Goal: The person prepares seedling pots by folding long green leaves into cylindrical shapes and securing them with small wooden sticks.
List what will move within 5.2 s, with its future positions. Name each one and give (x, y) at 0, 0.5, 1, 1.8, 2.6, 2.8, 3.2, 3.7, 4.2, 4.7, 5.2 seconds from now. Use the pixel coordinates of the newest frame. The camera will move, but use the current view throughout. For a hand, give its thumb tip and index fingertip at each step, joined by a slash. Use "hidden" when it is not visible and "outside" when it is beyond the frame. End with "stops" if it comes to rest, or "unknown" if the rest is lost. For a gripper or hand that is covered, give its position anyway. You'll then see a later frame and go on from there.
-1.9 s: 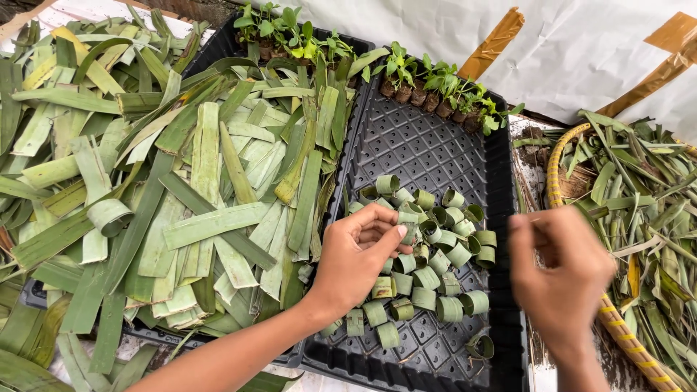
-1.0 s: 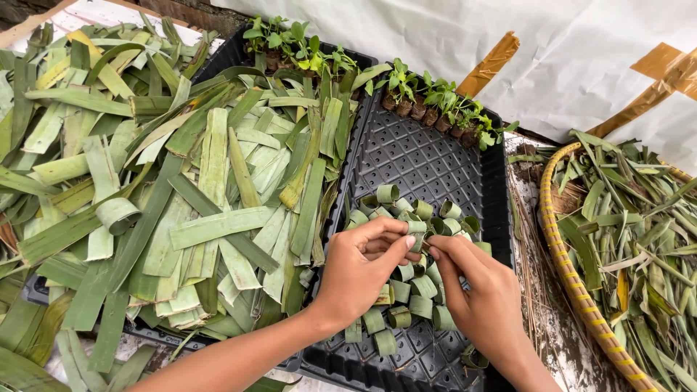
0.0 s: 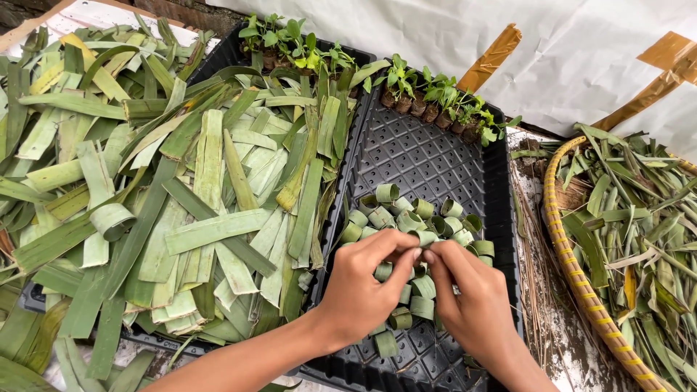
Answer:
rolled green leaf ring: (424, 240) (418, 245) (418, 246) (423, 240) (420, 240) (422, 244) (431, 262) (453, 286) (433, 247) (420, 251) hidden
thin wooden stick: (425, 250) (425, 252) (427, 254) (428, 250) hidden hidden hidden hidden hidden (450, 241) (458, 231)
left hand: (416, 252)/(418, 252) (411, 242)/(418, 247) (414, 240)/(417, 246) (416, 248)/(423, 242) (421, 252)/(420, 250) (422, 256)/(417, 264) (424, 275)/(416, 286) (444, 302)/(458, 296) (429, 261)/(429, 255) (406, 248)/(414, 241) (400, 242)/(413, 237)
right hand: (432, 257)/(429, 263) (435, 256)/(429, 257) (437, 260)/(431, 253) (437, 252)/(432, 254) (433, 255)/(427, 252) (432, 257)/(430, 267) (439, 269)/(444, 286) (479, 258)/(460, 243) (441, 252)/(440, 252) (436, 252)/(441, 256) (445, 235)/(451, 244)

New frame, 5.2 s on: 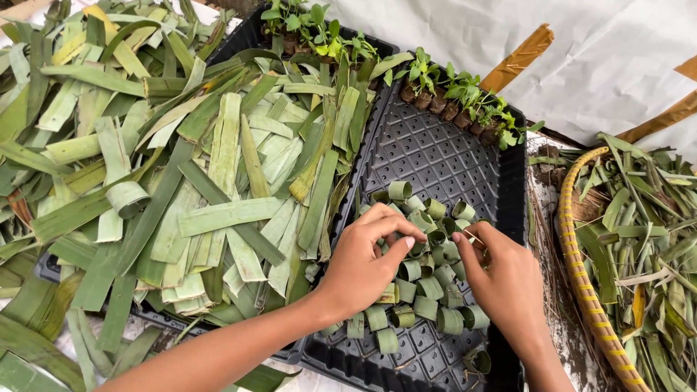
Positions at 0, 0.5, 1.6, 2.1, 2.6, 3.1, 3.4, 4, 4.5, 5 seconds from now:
dark green leaf strip: hidden hidden hidden hidden (306, 155) (307, 159) (300, 167) (309, 147) (307, 108) (317, 153)
pale green curved leaf strip: hidden hidden hidden hidden hidden hidden hidden hidden (331, 63) (333, 99)
left hand: (411, 242)/(425, 239) (418, 247)/(429, 247) (415, 236)/(432, 242) (313, 179)/(326, 174) (256, 185)/(258, 170) (259, 183)/(263, 165) (256, 182)/(259, 160) (257, 182)/(260, 162) (300, 153)/(295, 130) (293, 189)/(302, 183)
right hand: (457, 239)/(462, 248) (454, 235)/(461, 253) (464, 256)/(465, 260) (437, 223)/(439, 226) (305, 159)/(301, 148) (299, 166)/(288, 145) (306, 166)/(289, 147) (318, 139)/(310, 140) (336, 100)/(322, 97) (345, 136)/(343, 111)

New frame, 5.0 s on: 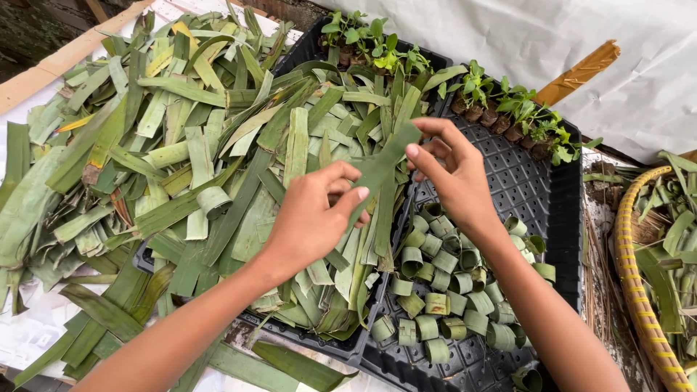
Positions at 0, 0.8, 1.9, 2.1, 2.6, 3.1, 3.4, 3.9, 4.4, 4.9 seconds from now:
dark green leaf strip: (383, 163) (519, 278) (516, 266) (522, 267) (534, 265) (516, 259) (512, 256) (510, 252) (517, 256) (514, 262)
pale green curved leaf strip: (401, 113) (396, 160) stops
left hand: (362, 197)/(369, 191) (513, 276)/(518, 282) (504, 265)/(522, 253) (509, 266)/(528, 253) (531, 283)/(529, 273) (506, 261)/(509, 261) (503, 258)/(508, 258) (510, 261)/(514, 253) (514, 269)/(514, 261) (510, 272)/(514, 269)
right hand: (411, 148)/(409, 123) (561, 286)/(553, 271) (520, 280)/(535, 280) (518, 281)/(523, 279) (529, 279)/(532, 278) (522, 273)/(526, 268) (513, 262)/(517, 263) (526, 275)/(518, 274) (526, 282)/(519, 280) (520, 283)/(513, 284)

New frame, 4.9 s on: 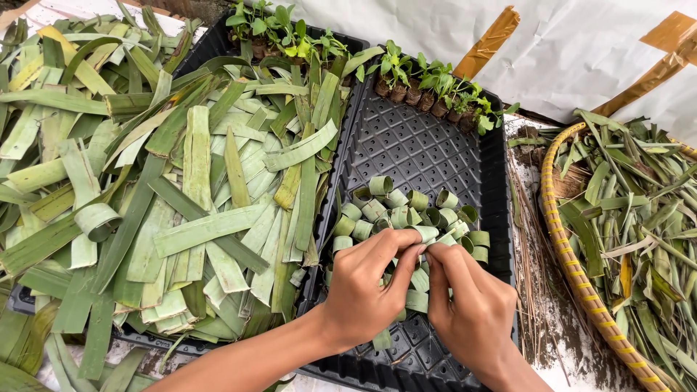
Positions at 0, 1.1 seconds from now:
left hand: (418, 246)/(421, 242) (419, 232)/(422, 243)

